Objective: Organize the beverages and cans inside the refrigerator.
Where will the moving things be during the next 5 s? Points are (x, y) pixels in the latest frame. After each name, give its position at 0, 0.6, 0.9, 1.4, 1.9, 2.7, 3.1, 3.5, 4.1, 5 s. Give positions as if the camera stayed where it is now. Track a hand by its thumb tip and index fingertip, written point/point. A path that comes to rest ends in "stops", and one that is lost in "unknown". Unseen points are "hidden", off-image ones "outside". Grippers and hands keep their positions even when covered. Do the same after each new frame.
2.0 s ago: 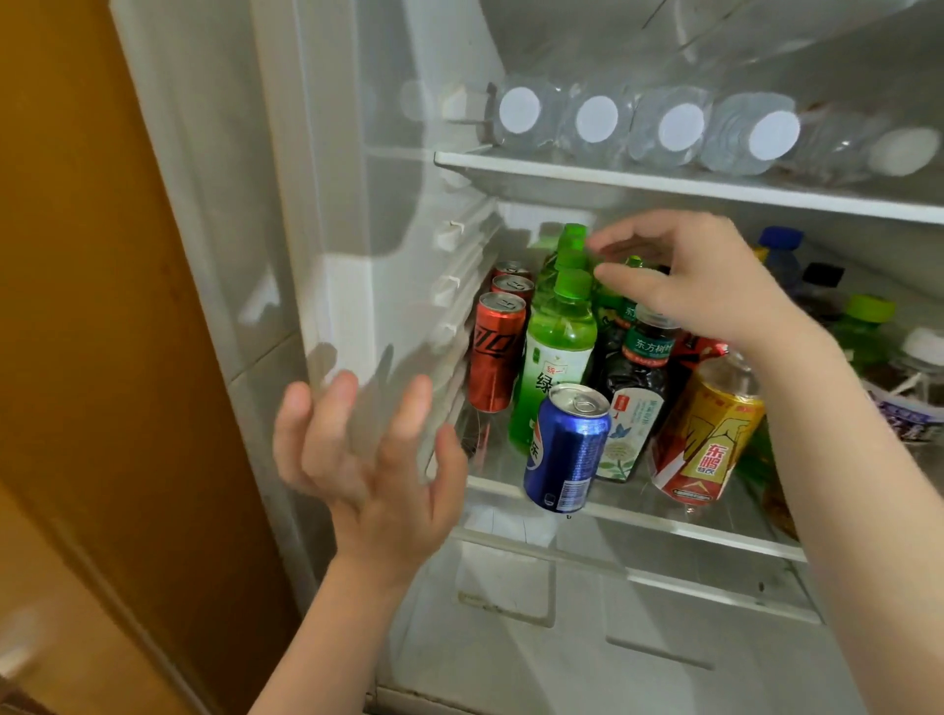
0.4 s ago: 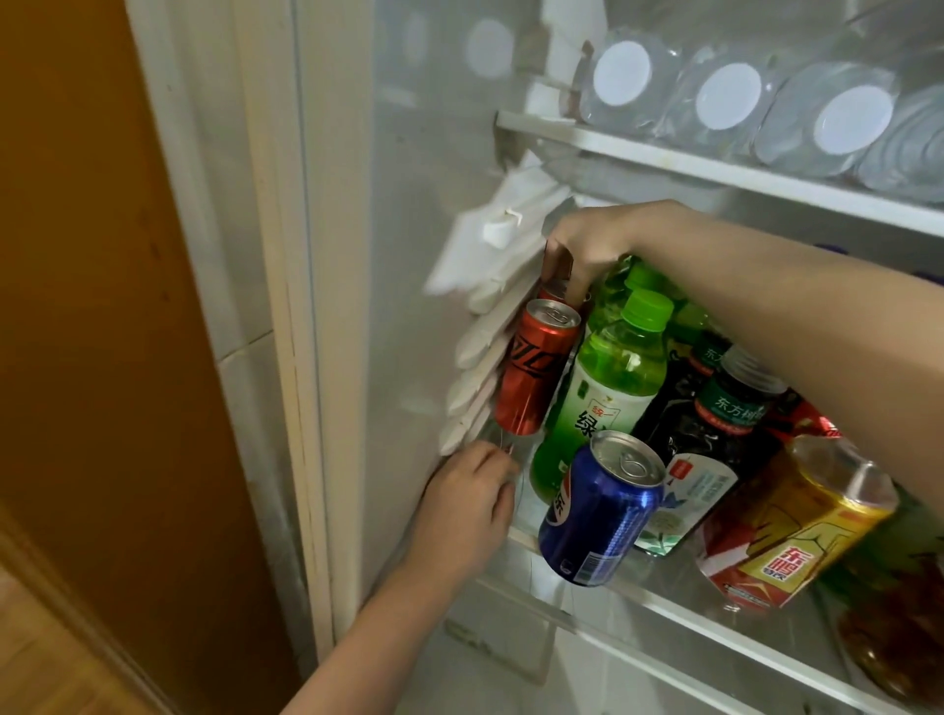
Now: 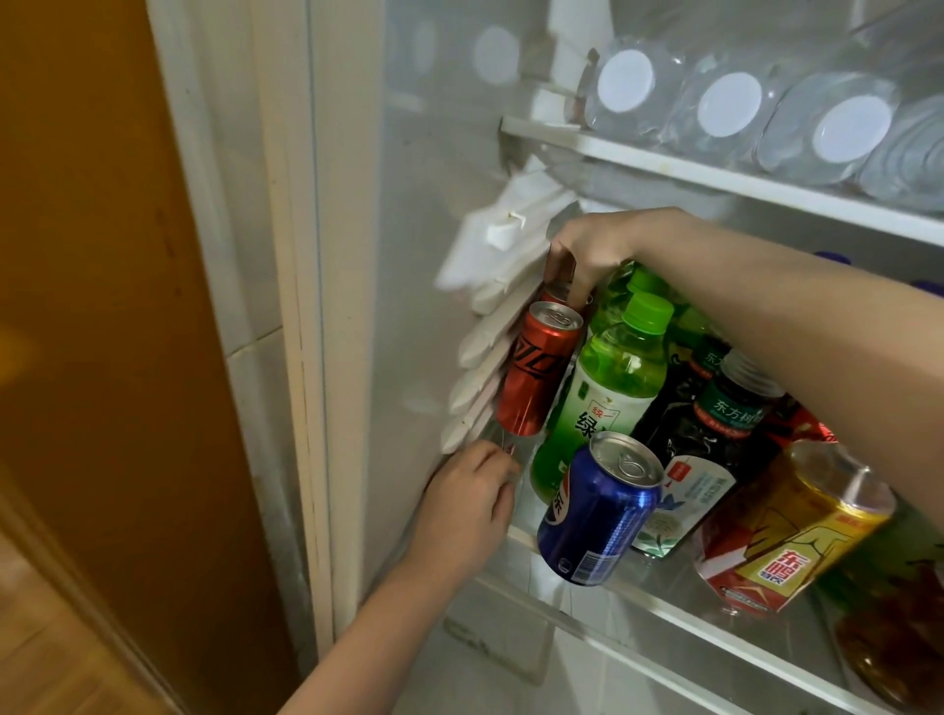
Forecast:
blue Pepsi can: (597, 510) (597, 510) (599, 503) (526, 474) (503, 450) (510, 430) (511, 427) (515, 415) stops
left hand: (508, 481)/(516, 478) (568, 506)/(575, 481) (610, 561)/(581, 468) (556, 528)/(509, 446) (510, 506)/(468, 417) (520, 497)/(472, 431) (496, 526)/(498, 478) (520, 532)/(502, 465) (534, 523)/(503, 441) (528, 526)/(505, 449)
right hand: (574, 315)/(552, 289) (635, 249)/(606, 242) (766, 312)/(739, 281) (749, 477)/(727, 452) (607, 579)/(596, 561) (593, 608)/(587, 563) (588, 600)/(587, 559) (587, 598)/(586, 559) (587, 603)/(589, 562) (590, 606)/(589, 564)

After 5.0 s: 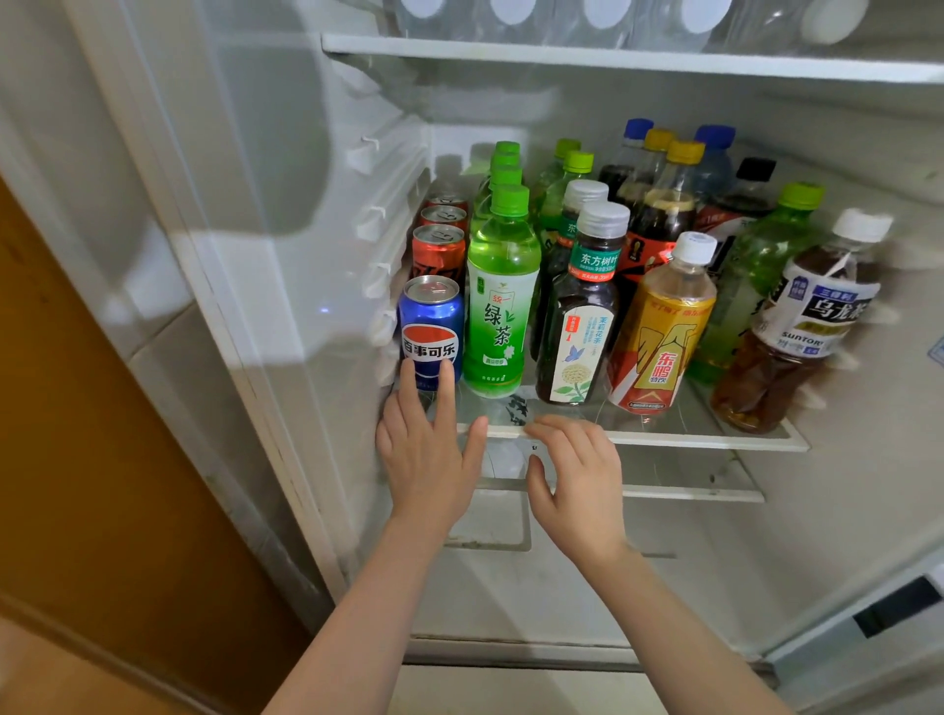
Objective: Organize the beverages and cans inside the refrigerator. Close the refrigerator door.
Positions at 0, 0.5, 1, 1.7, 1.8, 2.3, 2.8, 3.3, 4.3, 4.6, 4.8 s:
left hand: (473, 419)/(433, 366) (480, 434)/(444, 378) (647, 610)/(615, 531) outside outside unknown
right hand: (540, 457)/(530, 427) (568, 470)/(554, 435) outside/(906, 669) unknown

